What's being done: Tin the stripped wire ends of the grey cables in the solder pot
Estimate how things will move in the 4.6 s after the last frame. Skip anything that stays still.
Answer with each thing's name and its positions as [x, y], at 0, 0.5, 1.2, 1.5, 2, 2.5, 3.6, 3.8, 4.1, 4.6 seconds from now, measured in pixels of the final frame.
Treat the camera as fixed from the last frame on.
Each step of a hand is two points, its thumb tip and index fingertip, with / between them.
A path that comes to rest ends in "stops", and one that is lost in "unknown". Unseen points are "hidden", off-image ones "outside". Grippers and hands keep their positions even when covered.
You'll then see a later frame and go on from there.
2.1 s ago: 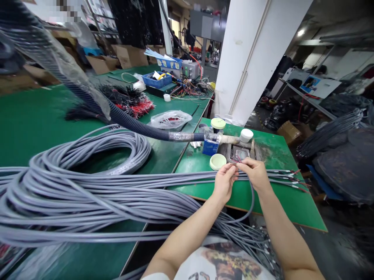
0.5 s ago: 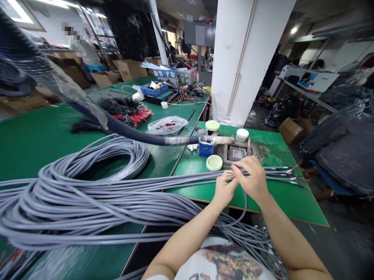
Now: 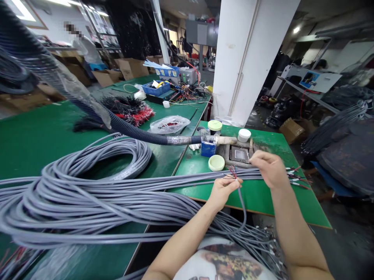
grey cable with stripped wire ends: [243, 205] [241, 209] [236, 203] [235, 204] [262, 182] [248, 176] [256, 165] [255, 165] [254, 165] [260, 170]
left hand: [241, 182]/[242, 185] [241, 190]/[241, 193] [229, 177]/[230, 177] [221, 170]/[225, 170] [237, 199]/[240, 198] [242, 209]/[246, 208] [236, 199]/[239, 202] [236, 199]/[239, 201] [236, 198]/[239, 201] [233, 191]/[238, 193]
right hand: [250, 161]/[249, 162] [242, 157]/[243, 159] [233, 168]/[232, 171] [233, 179]/[227, 172] [237, 156]/[232, 150] [225, 153]/[221, 151] [241, 144]/[238, 143] [243, 144]/[240, 144] [244, 145]/[241, 144] [245, 150]/[240, 147]

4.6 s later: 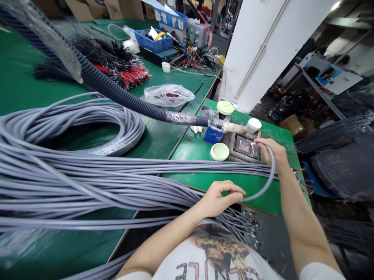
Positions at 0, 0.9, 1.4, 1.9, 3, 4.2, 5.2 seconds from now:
grey cable with stripped wire ends: [272, 173] [250, 215] [250, 218] [251, 204] [250, 242] hidden hidden
grey cable with stripped wire ends: hidden hidden hidden hidden [254, 171] [315, 232] [324, 241]
left hand: [244, 195]/[246, 195] [250, 190]/[249, 196] [249, 191]/[249, 198] [248, 191]/[246, 198] [262, 183]/[260, 178] [331, 209]/[325, 208] [326, 215]/[319, 211]
right hand: [259, 147]/[254, 141] [249, 201]/[244, 195] [248, 200]/[242, 199] [247, 201]/[242, 198] [257, 246]/[253, 252] [322, 222]/[308, 213] [333, 228]/[317, 220]

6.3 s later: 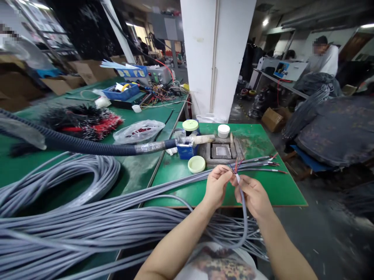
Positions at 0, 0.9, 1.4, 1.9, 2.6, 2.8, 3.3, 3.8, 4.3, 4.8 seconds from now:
grey cable with stripped wire ends: [245, 212] [240, 211] [241, 204] [235, 200] [222, 191] [223, 188] [222, 188] [228, 188] [231, 180] [240, 174]
left hand: [233, 173]/[230, 174] [225, 171]/[224, 173] [222, 172]/[221, 172] [213, 171]/[212, 173] [198, 173]/[206, 178] [196, 175]/[201, 178] [189, 173]/[189, 178] [195, 180]/[197, 183] stops
right hand: [239, 180]/[234, 185] [233, 180]/[229, 185] [228, 177]/[225, 176] [217, 173]/[214, 173] [199, 158]/[202, 161] [196, 156]/[202, 159] [193, 164]/[197, 166] [197, 157]/[200, 159] [204, 152]/[207, 153] [223, 148]/[226, 149]

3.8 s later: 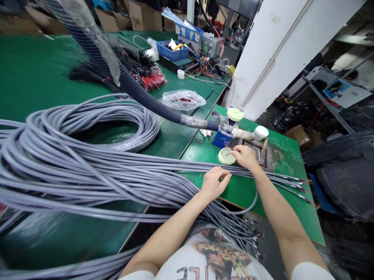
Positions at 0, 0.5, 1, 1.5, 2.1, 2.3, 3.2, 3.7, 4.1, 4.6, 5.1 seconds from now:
grey cable with stripped wire ends: [256, 196] [261, 190] [265, 185] [268, 185] [258, 191] [258, 190] [263, 185] [268, 187] [257, 202] [258, 208] [255, 209]
left hand: [229, 175]/[229, 178] [229, 174]/[229, 178] [229, 175]/[230, 179] [229, 175]/[229, 179] [229, 174]/[230, 178] [229, 174]/[230, 178] [229, 175]/[229, 178] [231, 175]/[232, 177] [242, 169]/[242, 167] [243, 172]/[249, 173] [256, 188]/[259, 195]
right hand: [232, 151]/[233, 154] [241, 150]/[241, 151] [256, 152]/[258, 154] [256, 151]/[256, 153] [232, 152]/[233, 155] [231, 153]/[232, 155] [254, 150]/[256, 153] [257, 153]/[259, 158] [245, 166]/[245, 171] [245, 180]/[242, 185] [264, 185]/[256, 175]

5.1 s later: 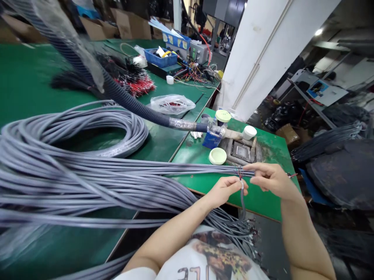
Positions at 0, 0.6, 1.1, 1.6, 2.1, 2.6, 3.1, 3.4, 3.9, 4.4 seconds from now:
grey cable with stripped wire ends: [243, 202] [240, 205] [238, 205] [239, 210] [238, 207] [238, 206] [265, 199] [266, 179] [252, 174] [248, 172]
left hand: [242, 183]/[247, 189] [242, 187]/[245, 194] [238, 184]/[240, 190] [240, 194]/[239, 197] [236, 186]/[234, 190] [229, 175]/[229, 179] [233, 179]/[237, 178] [237, 193]/[240, 191] [230, 185]/[234, 184] [229, 184]/[234, 184]
right hand: [249, 179]/[243, 170] [240, 171]/[239, 173] [240, 178]/[237, 170] [247, 163]/[245, 166] [232, 175]/[232, 177] [239, 177]/[234, 174] [244, 172]/[240, 164] [244, 152]/[239, 149] [229, 148]/[224, 145] [224, 148]/[220, 146]

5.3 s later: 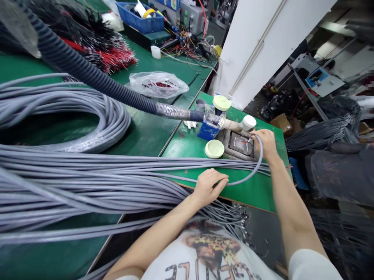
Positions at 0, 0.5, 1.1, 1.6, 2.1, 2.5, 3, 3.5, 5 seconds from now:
grey cable with stripped wire ends: [260, 160] [256, 159] [253, 157] [263, 161] [259, 164] [269, 167] [239, 202] [242, 217] [240, 221]
left hand: [226, 182]/[231, 179] [225, 181]/[229, 179] [225, 180]/[228, 178] [225, 180]/[228, 178] [226, 180]/[228, 178] [226, 179]/[229, 178] [242, 184]/[245, 190] [244, 199]/[244, 209] [241, 200]/[239, 205]
right hand: [252, 137]/[249, 134] [248, 136]/[245, 133] [246, 135]/[243, 132] [255, 140]/[252, 137] [250, 141]/[248, 138] [258, 146]/[254, 140] [243, 212]/[232, 214] [245, 215]/[240, 213] [237, 206]/[232, 224]

